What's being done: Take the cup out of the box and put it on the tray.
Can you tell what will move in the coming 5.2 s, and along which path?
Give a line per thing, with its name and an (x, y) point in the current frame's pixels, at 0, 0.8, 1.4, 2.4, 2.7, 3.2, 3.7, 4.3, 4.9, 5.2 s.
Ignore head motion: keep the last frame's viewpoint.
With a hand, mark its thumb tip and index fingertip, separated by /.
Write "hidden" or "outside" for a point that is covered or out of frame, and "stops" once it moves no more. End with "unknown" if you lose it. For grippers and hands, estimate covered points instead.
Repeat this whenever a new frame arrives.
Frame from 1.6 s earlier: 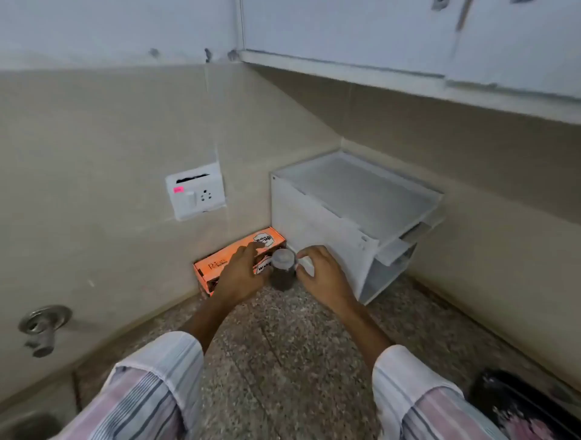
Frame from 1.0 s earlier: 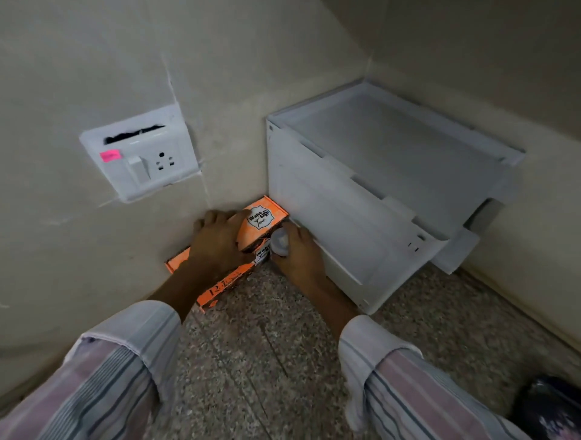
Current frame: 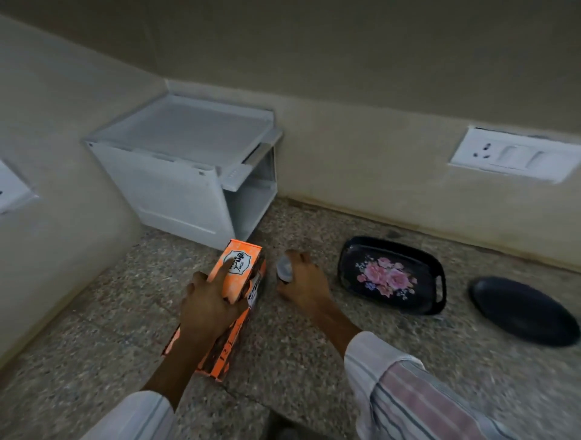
orange cardboard tea set box: (221, 307) (224, 288) (222, 285) (222, 285) (222, 285) (229, 287) (249, 293) (232, 311) (241, 308) (238, 308)
small plastic jar with lid: (285, 269) (299, 250) (303, 254) stops
black floral tray: (391, 276) (391, 276) (389, 277) (392, 341) stops
left hand: (249, 300)/(228, 261) (251, 282)/(233, 247) (352, 275)/(349, 261) (342, 343)/(346, 328) (290, 320)/(293, 307) (198, 272)/(200, 260) (225, 281)/(238, 276) (250, 302)/(248, 282) (248, 296)/(237, 270) (241, 298)/(230, 271)
right hand: (276, 281)/(288, 252) (289, 258)/(304, 231) (430, 301)/(445, 297) (455, 389)/(455, 378) (415, 350)/(429, 342) (225, 281)/(243, 264) (232, 288)/(264, 266) (261, 307)/(262, 286) (289, 302)/(288, 299) (290, 302)/(288, 301)

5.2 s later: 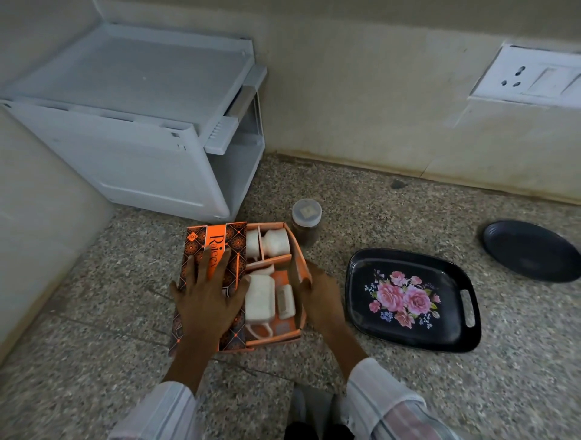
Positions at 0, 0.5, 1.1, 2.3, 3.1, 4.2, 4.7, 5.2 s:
white teapot with orange trim: (260, 298) (261, 297) (288, 277) (383, 284) stops
white rectangular teapot lid: (285, 301) (285, 301) (285, 301) (285, 301) hidden (290, 284) (380, 282) (382, 284)
left hand: (245, 280)/(227, 251) (231, 282)/(225, 258) (242, 276)/(239, 254) (359, 279)/(363, 260) (248, 296)/(246, 267) (264, 285)/(259, 261) (354, 282)/(352, 263) (359, 288)/(351, 262)
right hand: (299, 275)/(297, 274) (257, 301)/(278, 292) (279, 291)/(299, 278) (361, 294)/(394, 275) (292, 289)/(295, 277) (278, 291)/(291, 265) (373, 288)/(390, 269) (374, 291)/(394, 272)

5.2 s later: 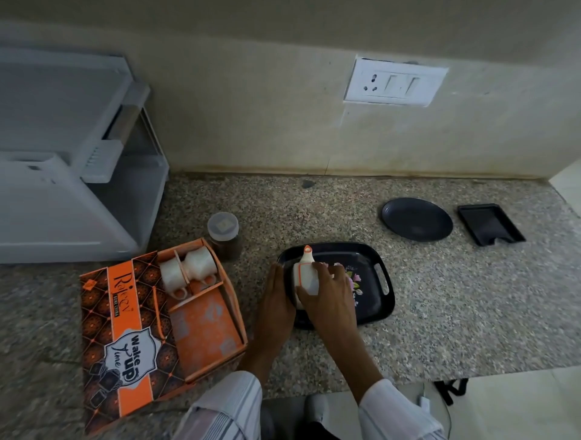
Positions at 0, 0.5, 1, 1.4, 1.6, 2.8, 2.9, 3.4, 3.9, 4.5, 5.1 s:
white teacup with orange rim: (200, 263) (200, 263) (198, 262) (198, 267) (198, 268) (361, 253) (361, 256) (356, 257) (364, 257) stops
left hand: (289, 288)/(277, 265) (292, 288)/(277, 264) (187, 281)/(171, 254) (176, 283)/(165, 260) (180, 282)/(165, 259) (319, 282)/(310, 257) (318, 282)/(308, 258) (318, 282)/(309, 255) (328, 278)/(317, 250) (165, 292)/(147, 276) (153, 296)/(136, 276)
right hand: (300, 286)/(315, 264) (293, 294)/(310, 266) (210, 281)/(204, 270) (201, 273)/(198, 260) (198, 280)/(197, 260) (358, 270)/(362, 237) (360, 274)/(364, 240) (357, 275)/(360, 240) (355, 273)/(370, 230) (171, 289)/(165, 261) (161, 290)/(162, 257)

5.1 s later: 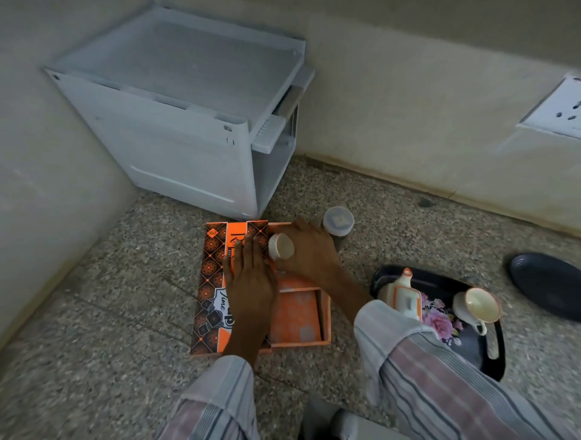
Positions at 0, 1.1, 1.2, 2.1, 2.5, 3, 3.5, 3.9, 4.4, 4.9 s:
small plastic jar with lid: (337, 226) (337, 226) (337, 226) (337, 226) (337, 226) (337, 226) (333, 225) (351, 228) (466, 271) (449, 287)
white teacup with orange rim: (281, 247) (492, 348) (488, 354) (490, 352) stops
left hand: (262, 264)/(253, 241) (418, 315)/(417, 281) (418, 314)/(416, 280) (420, 315)/(418, 279) (430, 311)/(424, 278) (347, 286)/(333, 257) (332, 275)/(318, 252) (339, 273)/(330, 246) (395, 279)/(390, 265) (391, 285)/(388, 269)
right hand: (272, 261)/(277, 232) (475, 363)/(507, 326) (474, 370)/(506, 333) (475, 369)/(516, 330) (465, 332)/(502, 300) (371, 262)/(384, 229) (326, 240)/(337, 208) (343, 243)/(359, 207) (460, 280)/(493, 253) (443, 296)/(472, 270)

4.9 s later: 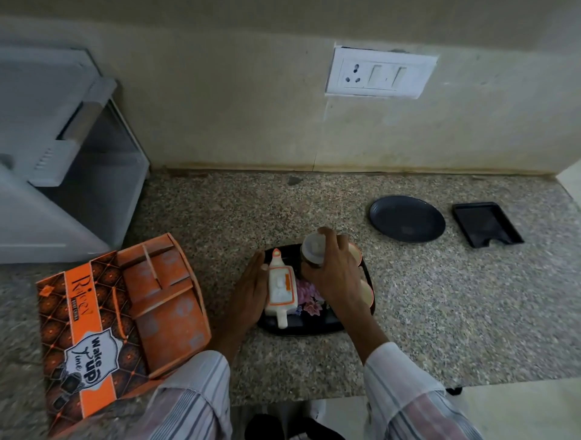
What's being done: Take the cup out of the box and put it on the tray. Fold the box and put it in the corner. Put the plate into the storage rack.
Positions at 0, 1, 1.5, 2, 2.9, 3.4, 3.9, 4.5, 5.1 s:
orange cardboard tea set box: (123, 325) (123, 325) (126, 326) (115, 324) outside outside outside outside outside
left hand: (264, 270)/(262, 255) (260, 262)/(257, 248) (115, 311)/(109, 288) (54, 339)/(49, 326) outside outside outside (118, 263)/(125, 260) (251, 205)/(241, 195)
right hand: (303, 264)/(319, 232) (298, 255)/(326, 216) (166, 298)/(188, 273) (139, 304)/(150, 290) outside outside outside (139, 260)/(148, 245) (261, 207)/(266, 194)

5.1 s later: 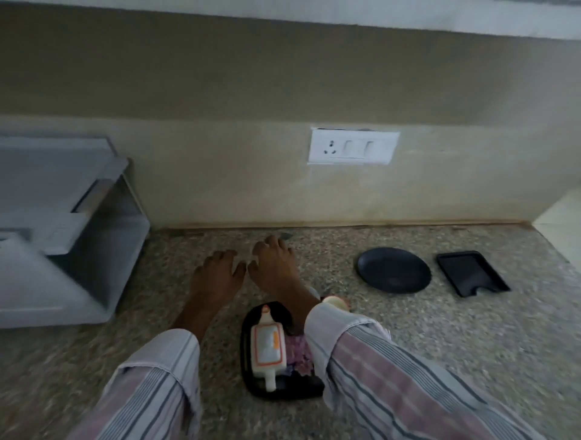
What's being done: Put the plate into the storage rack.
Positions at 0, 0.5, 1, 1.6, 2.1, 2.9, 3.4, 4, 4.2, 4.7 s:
black oval plate: (393, 269) (393, 269) (393, 269) (396, 273) (404, 255) (199, 235) (130, 255) (105, 255) (94, 253) (94, 253)
left hand: (243, 263)/(234, 252) (327, 260)/(317, 248) (356, 261)/(347, 245) (352, 263)/(343, 268) (356, 249)/(349, 240) (105, 180)/(104, 162) (82, 195)/(80, 170) (84, 196)/(80, 170) (83, 192)/(77, 171) (247, 207)/(241, 196)
right hand: (252, 264)/(258, 251) (356, 265)/(360, 259) (401, 271)/(403, 263) (423, 267)/(426, 267) (434, 252)/(429, 243) (237, 225)/(237, 217) (170, 244)/(179, 237) (117, 246)/(132, 235) (137, 245)/(146, 234) (275, 232)/(278, 223)

